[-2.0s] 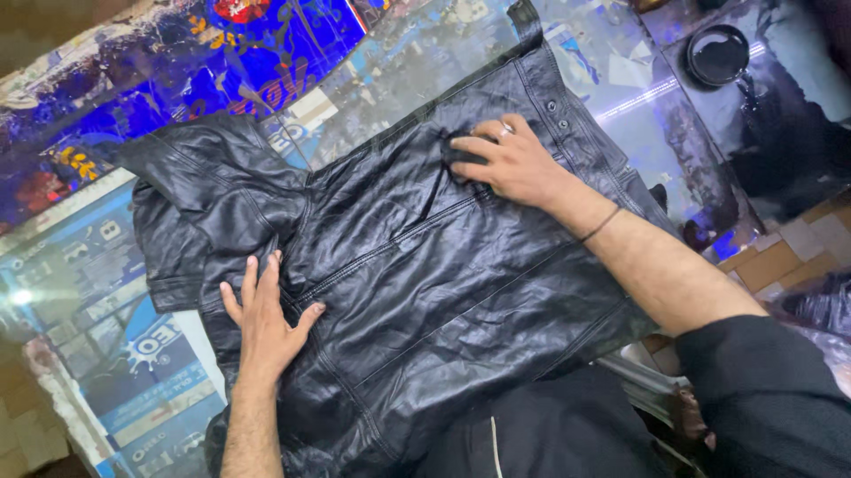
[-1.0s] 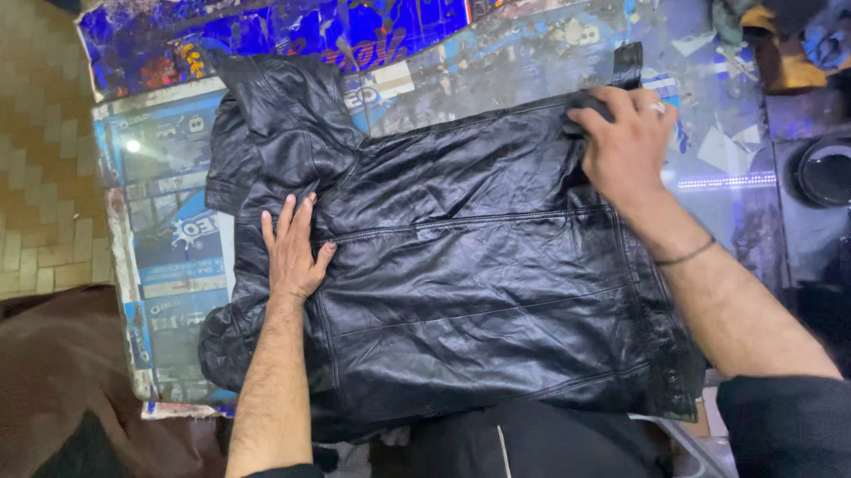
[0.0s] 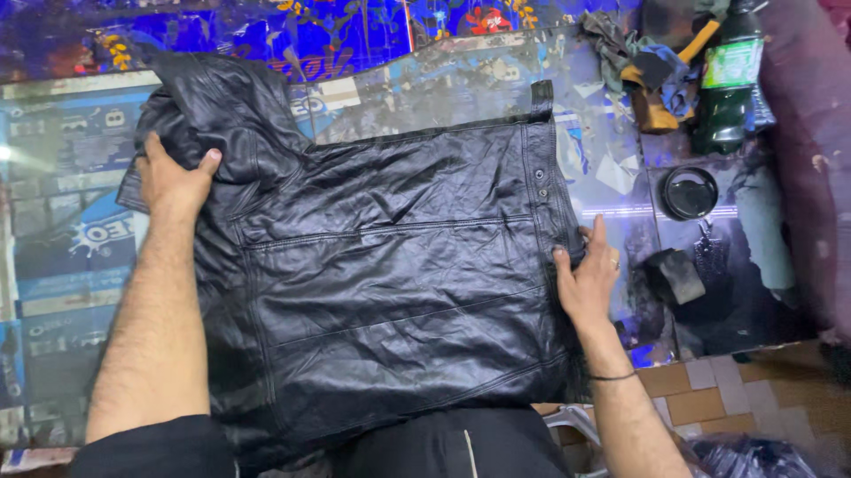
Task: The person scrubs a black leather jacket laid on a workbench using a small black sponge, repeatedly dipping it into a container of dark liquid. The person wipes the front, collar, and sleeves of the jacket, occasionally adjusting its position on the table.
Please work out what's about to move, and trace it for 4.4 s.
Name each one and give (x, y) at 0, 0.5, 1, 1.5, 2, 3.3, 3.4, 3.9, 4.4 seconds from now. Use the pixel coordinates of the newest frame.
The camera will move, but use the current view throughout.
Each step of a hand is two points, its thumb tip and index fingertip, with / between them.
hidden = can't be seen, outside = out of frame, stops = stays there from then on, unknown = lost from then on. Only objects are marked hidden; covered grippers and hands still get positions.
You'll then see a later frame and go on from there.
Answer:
black leather jacket: (366, 272) (357, 258) (371, 210) (367, 205) (365, 196) stops
small black sponge: (674, 276) (674, 276) (674, 276) (674, 276) (668, 257) (534, 59) (535, 40) (540, 56) (562, 69)
left hand: (218, 158)/(148, 136) (223, 100)/(203, 87) (248, 73)/(220, 21) (233, 337)/(174, 332) (487, 291)/(472, 257) (573, 280)/(559, 241) stops
right hand: (564, 254)/(608, 217) (568, 209)/(604, 178) (597, 140)/(617, 115) (581, 145)/(599, 119) (659, 260)/(679, 236) (550, 72)/(529, 66) (548, 69)/(526, 60) (551, 74)/(532, 62) (557, 88)/(543, 70)

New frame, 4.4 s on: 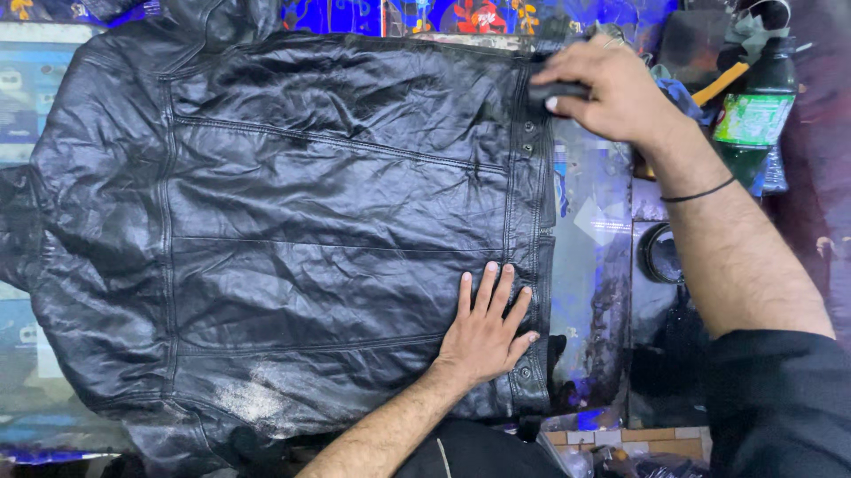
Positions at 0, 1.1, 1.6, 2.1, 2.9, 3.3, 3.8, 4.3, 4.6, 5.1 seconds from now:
black leather jacket: (286, 239) (286, 239) (286, 239) (286, 239) (286, 239) (286, 239) (293, 270) (274, 271) (274, 271) (289, 295)
small black sponge: (558, 90) (648, 278) (658, 344) (731, 326) (659, 334) (675, 343) (671, 337) (693, 343) (608, 327) (601, 317)
left hand: (535, 337)/(527, 289) (484, 337)/(478, 295) (487, 328)/(482, 284) (370, 379)/(372, 346) (361, 418)/(351, 371) (427, 436)/(431, 398) (469, 408)/(483, 384) (387, 398)/(384, 371) (105, 372)/(54, 371) (154, 434)/(106, 391)
right hand: (549, 119)/(535, 94) (643, 300)/(668, 273) (650, 357)/(667, 338) (716, 329)/(742, 312) (663, 352)/(668, 335) (660, 355)/(664, 342) (671, 345)/(682, 328) (672, 351)/(692, 337) (600, 345)/(634, 326) (598, 324)/(618, 310)

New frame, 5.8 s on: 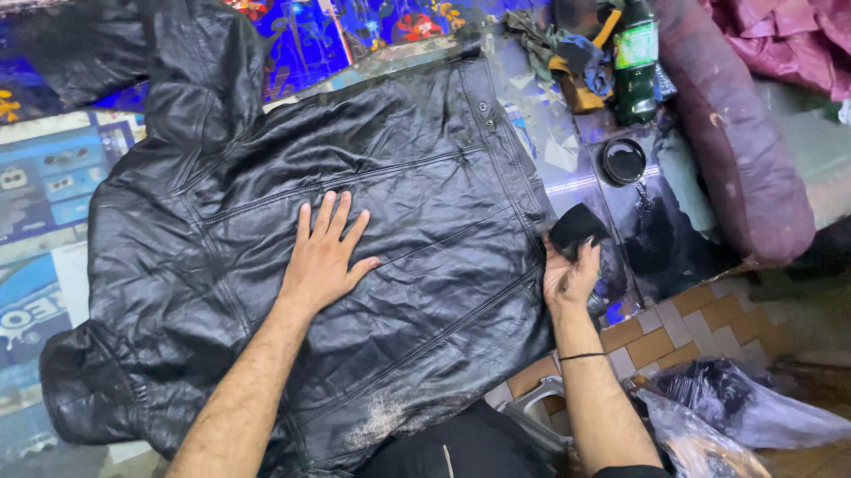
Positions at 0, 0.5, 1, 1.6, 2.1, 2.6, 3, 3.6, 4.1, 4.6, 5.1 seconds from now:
black leather jacket: (306, 272) (267, 288) stops
small black sponge: (578, 231) (535, 217) (450, 219) (468, 160) (467, 146) (489, 189) (480, 189) (443, 160) (460, 188) (423, 184) (409, 167)
left hand: (378, 261)/(365, 211) (439, 235)/(430, 197) (377, 263)/(363, 205) (376, 268)/(360, 208) (414, 209)/(418, 169) (437, 202)/(436, 156) (363, 251)/(359, 209) (308, 290)/(288, 235) (311, 291)/(290, 236) (311, 292)/(288, 238) (324, 272)/(293, 244)
right hand: (591, 235)/(587, 217) (539, 223)/(550, 199) (466, 229)/(443, 219) (473, 175)/(454, 165) (481, 164)/(458, 151) (503, 206)/(482, 193) (486, 217)/(475, 192) (466, 171)/(446, 161) (460, 214)/(444, 202) (429, 207)/(412, 194) (415, 188)/(398, 174)

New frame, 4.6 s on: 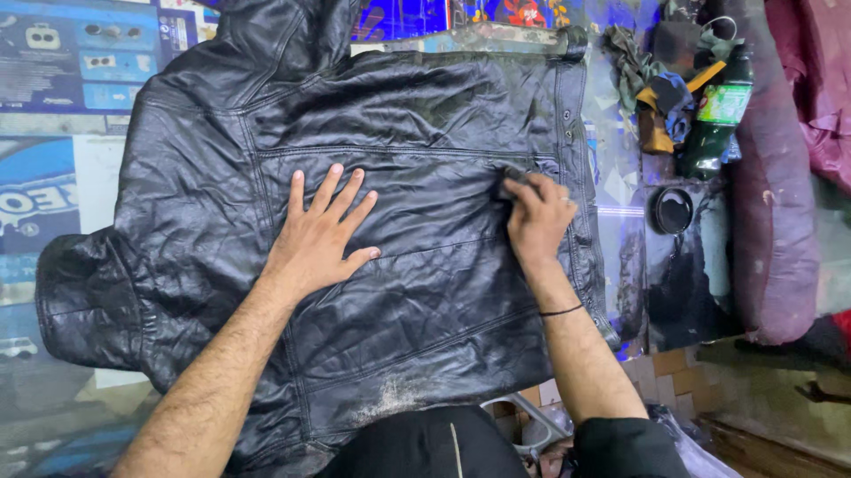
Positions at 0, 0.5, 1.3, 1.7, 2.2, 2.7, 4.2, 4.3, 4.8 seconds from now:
small black sponge: (513, 183) (505, 162) (450, 245) (480, 182) (536, 214) (529, 174) (666, 306) (705, 311) (544, 263)
left hand: (377, 256)/(372, 196) (396, 240)/(370, 203) (405, 254)/(404, 179) (403, 252)/(400, 174) (397, 252)/(389, 162) (392, 251)/(387, 165) (417, 222)/(423, 165) (410, 225)/(413, 170) (367, 230)/(371, 180)
right hand: (510, 207)/(501, 190) (502, 184)/(493, 166) (477, 251)/(468, 232) (482, 206)/(468, 187) (528, 236)/(521, 220) (546, 191)/(539, 169) (662, 313)/(668, 299) (687, 314)/(699, 299) (568, 278)/(561, 255)

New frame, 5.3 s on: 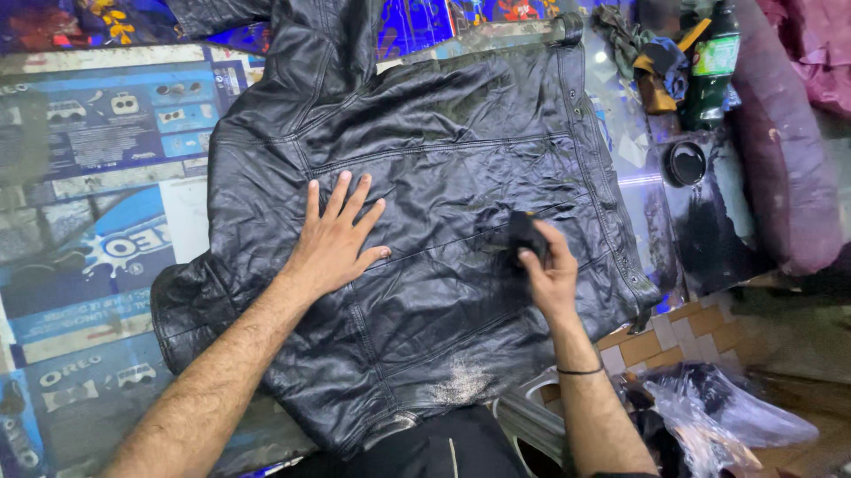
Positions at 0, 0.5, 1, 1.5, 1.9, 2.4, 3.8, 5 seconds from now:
small black sponge: (528, 238) (467, 233) (491, 167) (485, 144) (450, 216) (466, 178) (470, 187) (487, 190)
left hand: (387, 252)/(382, 200) (389, 269)/(387, 196) (388, 268)/(387, 192) (390, 270)/(387, 194) (388, 268)/(386, 194) (392, 269)/(387, 193) (397, 264)/(385, 194) (380, 270)/(368, 217)
right hand: (527, 250)/(543, 223) (486, 241)/(473, 227) (480, 189)/(470, 171) (472, 171)/(466, 151) (473, 221)/(461, 204) (454, 204)/(443, 189) (462, 218)/(451, 202) (475, 211)/(484, 184)

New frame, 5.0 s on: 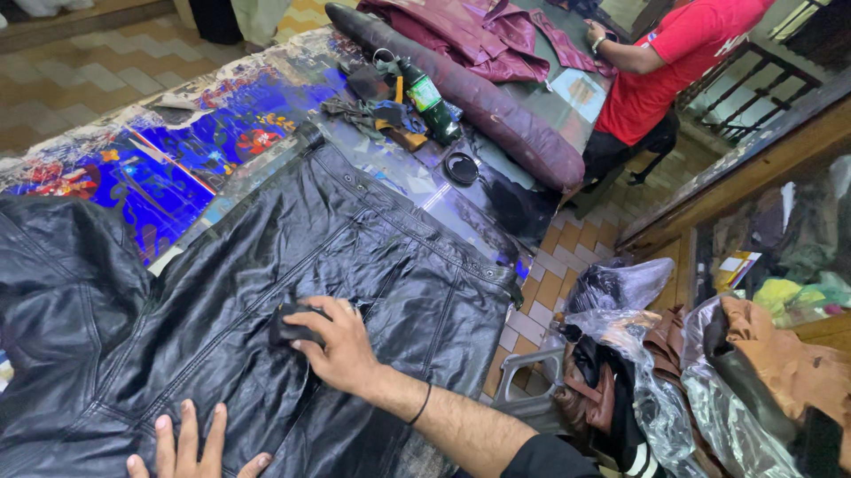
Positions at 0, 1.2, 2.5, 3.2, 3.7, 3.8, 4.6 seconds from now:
small black sponge: (298, 325) (389, 344) (176, 373) (126, 395) (167, 423) (130, 397) (93, 436)
left hand: (263, 449)/(214, 410) (198, 414)/(160, 401) (113, 446)/(52, 419) (50, 465)/outside (24, 477)/outside (30, 465)/outside (42, 450)/outside
right hand: (301, 350)/(290, 325) (409, 337)/(400, 318) (207, 362)/(169, 377) (160, 398)/(121, 414) (197, 412)/(161, 434) (167, 399)/(122, 413) (146, 439)/(103, 454)

